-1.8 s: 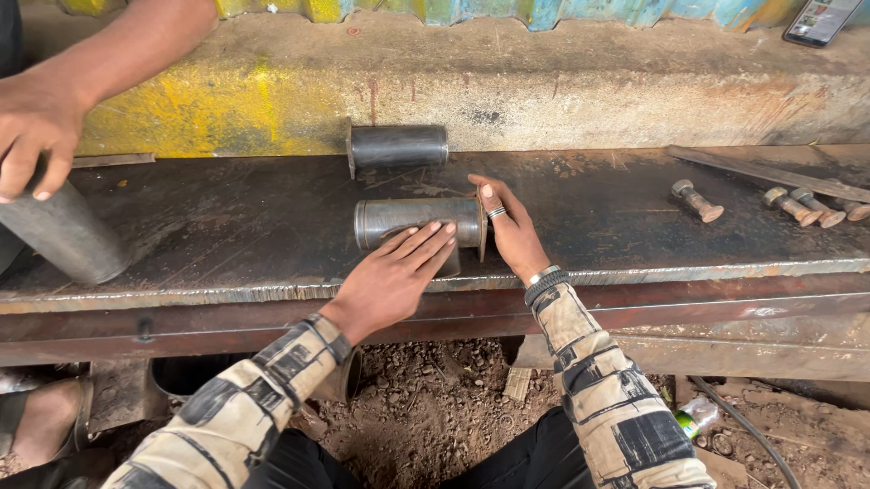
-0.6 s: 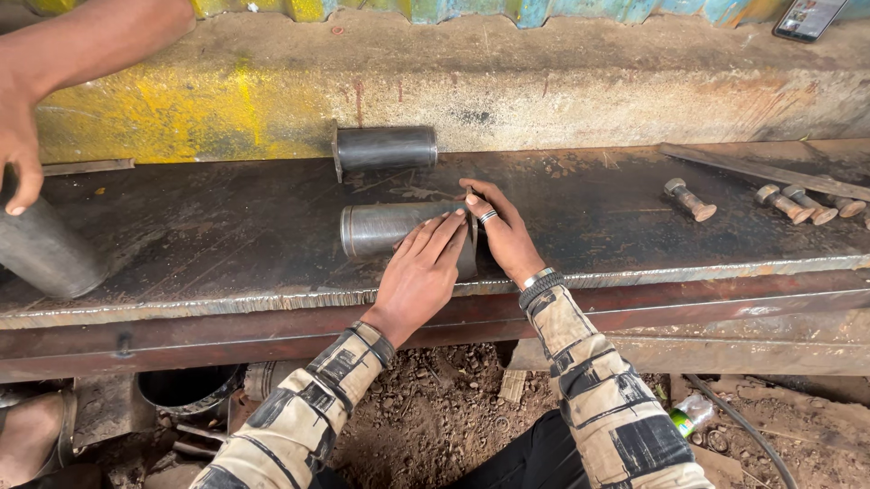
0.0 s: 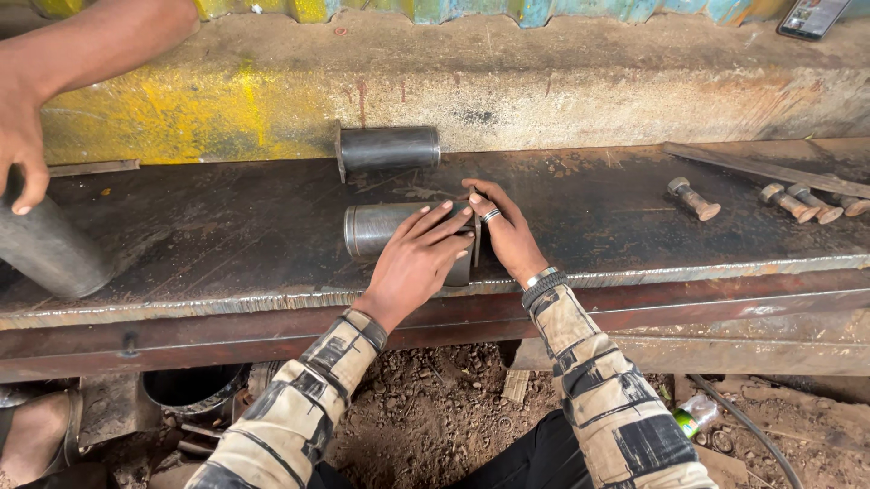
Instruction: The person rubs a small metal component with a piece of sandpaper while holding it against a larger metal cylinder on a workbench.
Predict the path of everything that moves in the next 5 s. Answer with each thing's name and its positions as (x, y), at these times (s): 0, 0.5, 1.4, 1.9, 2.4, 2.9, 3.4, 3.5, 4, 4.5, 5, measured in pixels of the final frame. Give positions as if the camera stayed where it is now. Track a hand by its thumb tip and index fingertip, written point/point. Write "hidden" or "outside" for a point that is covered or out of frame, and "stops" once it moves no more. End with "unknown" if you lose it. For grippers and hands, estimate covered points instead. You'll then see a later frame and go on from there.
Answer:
piece of sandpaper: (459, 261) (468, 260) (471, 253) (471, 249) (471, 246) (469, 253) (471, 251) (472, 248) (470, 258) (473, 233) (473, 254)
left hand: (457, 253)/(464, 242) (465, 233)/(460, 222) (469, 225)/(464, 202) (463, 199)/(453, 190) (469, 228)/(467, 208) (470, 238)/(466, 212) (462, 229)/(466, 214) (461, 226)/(465, 212) (465, 238)/(469, 222) (464, 213)/(464, 207) (465, 237)/(468, 223)

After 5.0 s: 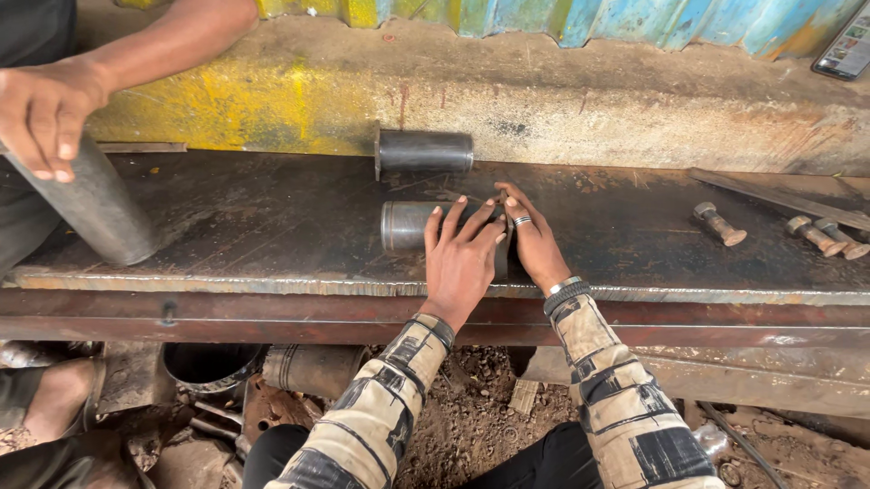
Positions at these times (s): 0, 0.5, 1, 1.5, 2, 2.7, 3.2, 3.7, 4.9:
left hand: (494, 239)/(498, 226) (496, 213)/(500, 206) (495, 243)/(500, 228) (495, 211)/(493, 204) (496, 206)/(490, 207) (494, 221)/(498, 207) (499, 200)/(492, 200) (498, 230)/(503, 209) (489, 209)/(491, 206)

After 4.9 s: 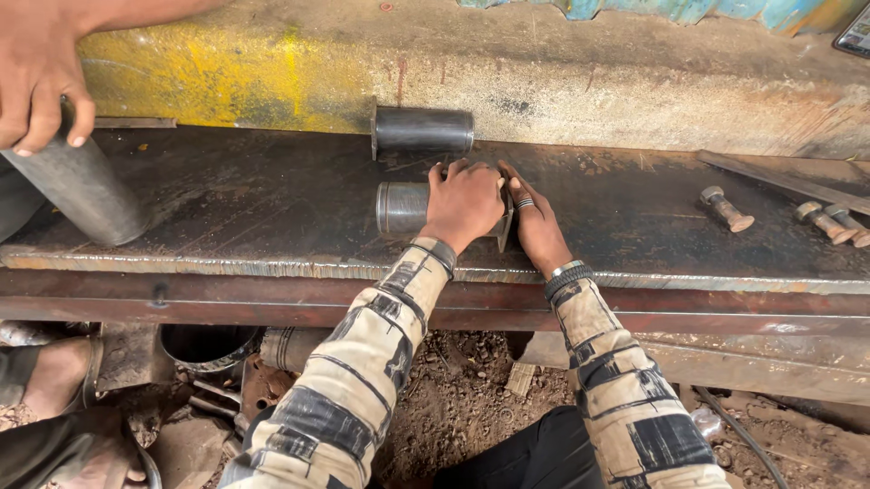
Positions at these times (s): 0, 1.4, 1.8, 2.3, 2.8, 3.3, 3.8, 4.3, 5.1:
left hand: (490, 192)/(492, 189) (499, 199)/(501, 193) (500, 182)/(497, 182) (493, 208)/(504, 195) (501, 179)/(498, 181) (493, 195)/(496, 190) (496, 173)/(496, 174) (499, 205)/(497, 193) (498, 213)/(496, 188)

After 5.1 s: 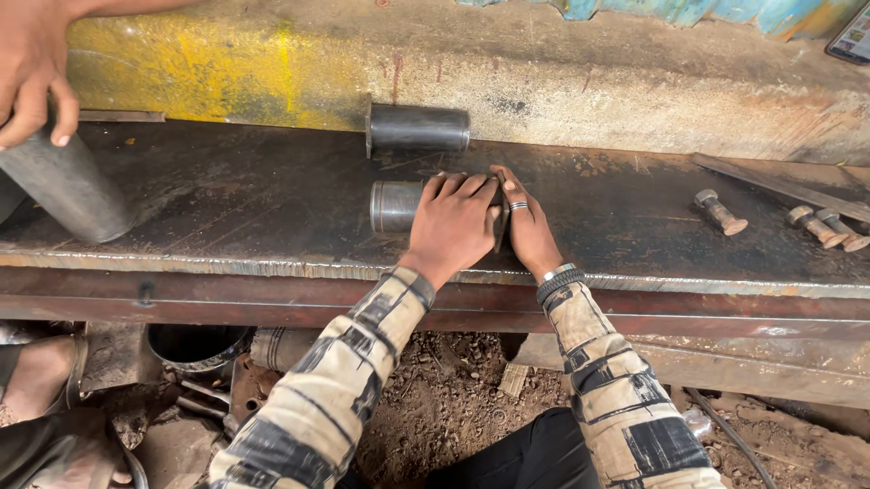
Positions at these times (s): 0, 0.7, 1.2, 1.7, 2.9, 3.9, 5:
shiny steel cylinder with end plate: (435, 209) (438, 205) (441, 205) (438, 205) (441, 205) (441, 206) (417, 288)
piece of sandpaper: (498, 228) (498, 227) hidden hidden hidden (477, 424) hidden
left hand: (491, 213)/(489, 188) (492, 220)/(492, 185) (498, 210)/(491, 179) (493, 200)/(486, 189) (466, 317)/(494, 295) (345, 397)/(345, 379) (386, 345)/(324, 239)
right hand: (511, 181)/(493, 169) (513, 181)/(495, 167) (513, 180)/(495, 166) (511, 180)/(494, 167) (512, 179)/(493, 169) (496, 446)/(499, 447) (474, 446)/(483, 452)

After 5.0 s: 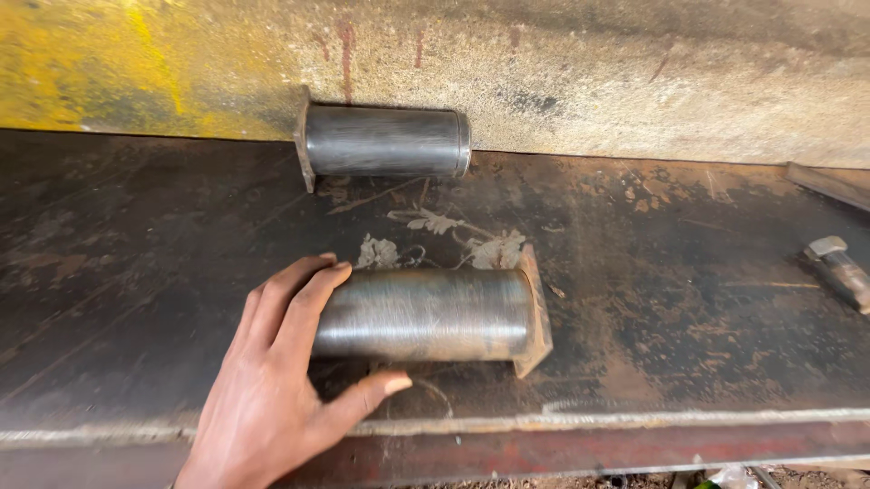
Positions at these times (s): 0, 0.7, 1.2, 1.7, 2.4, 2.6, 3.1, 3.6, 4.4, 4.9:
shiny steel cylinder with end plate: (424, 314) (411, 233) (439, 225) (455, 226) (458, 230) (458, 230) (455, 225) (449, 227) stops
piece of sandpaper: hidden (475, 459) (490, 433) (556, 316) (434, 258) (483, 249) (458, 258) (452, 252) (430, 247) (420, 240)
left hand: (394, 375)/(334, 268) (450, 315)/(456, 272) (384, 227)/(369, 200) (403, 244)/(388, 201) (392, 230)/(388, 203) (394, 235)/(388, 204) (436, 274)/(403, 209) (413, 254)/(406, 207) (376, 196)/(405, 198) (377, 195)/(403, 202)
right hand: (481, 477)/(490, 484) (494, 467)/(517, 480) (521, 453)/(523, 454) (551, 345)/(562, 353) (419, 291)/(426, 269) (480, 254)/(486, 237) (451, 265)/(460, 209) (441, 257)/(456, 218) (426, 251)/(477, 216) (417, 244)/(473, 216)

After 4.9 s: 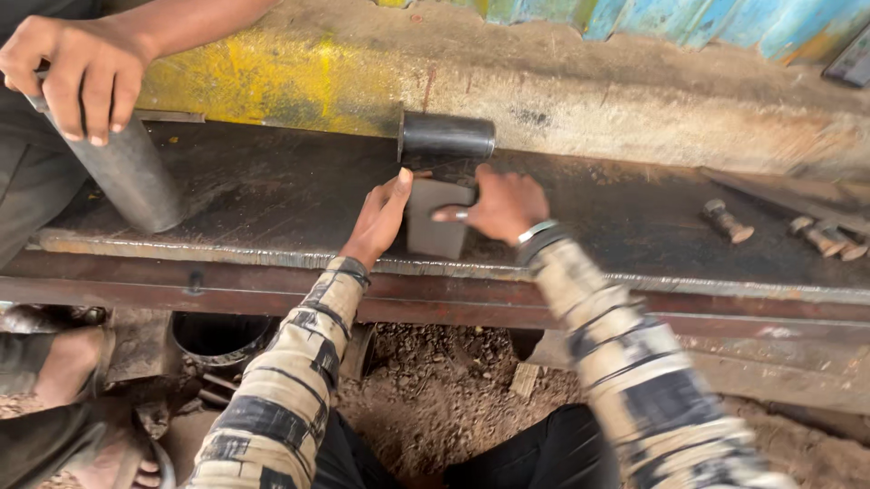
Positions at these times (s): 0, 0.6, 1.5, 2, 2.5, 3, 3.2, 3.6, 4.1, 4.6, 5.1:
piece of sandpaper: (439, 219) (511, 173) (483, 233) (442, 229) (465, 233) (444, 223) (432, 222) (539, 172) (506, 240) (473, 239) (460, 239)
left hand: (405, 174)/(423, 183) (419, 178)/(423, 176) (435, 195)/(428, 178) (424, 183)/(431, 177) (406, 177)/(429, 184) (406, 170)/(431, 179) (406, 169)/(429, 178) (400, 167)/(425, 175) (439, 212)/(425, 178) (413, 193)/(427, 182) (398, 172)/(426, 182)
right hand: (438, 221)/(488, 198) (511, 182)/(518, 167) (470, 233)/(476, 188) (444, 234)/(481, 187) (447, 240)/(469, 190) (431, 217)/(475, 171) (432, 227)/(470, 185) (559, 188)/(545, 181) (516, 217)/(518, 203) (452, 219)/(462, 199) (430, 225)/(451, 193)

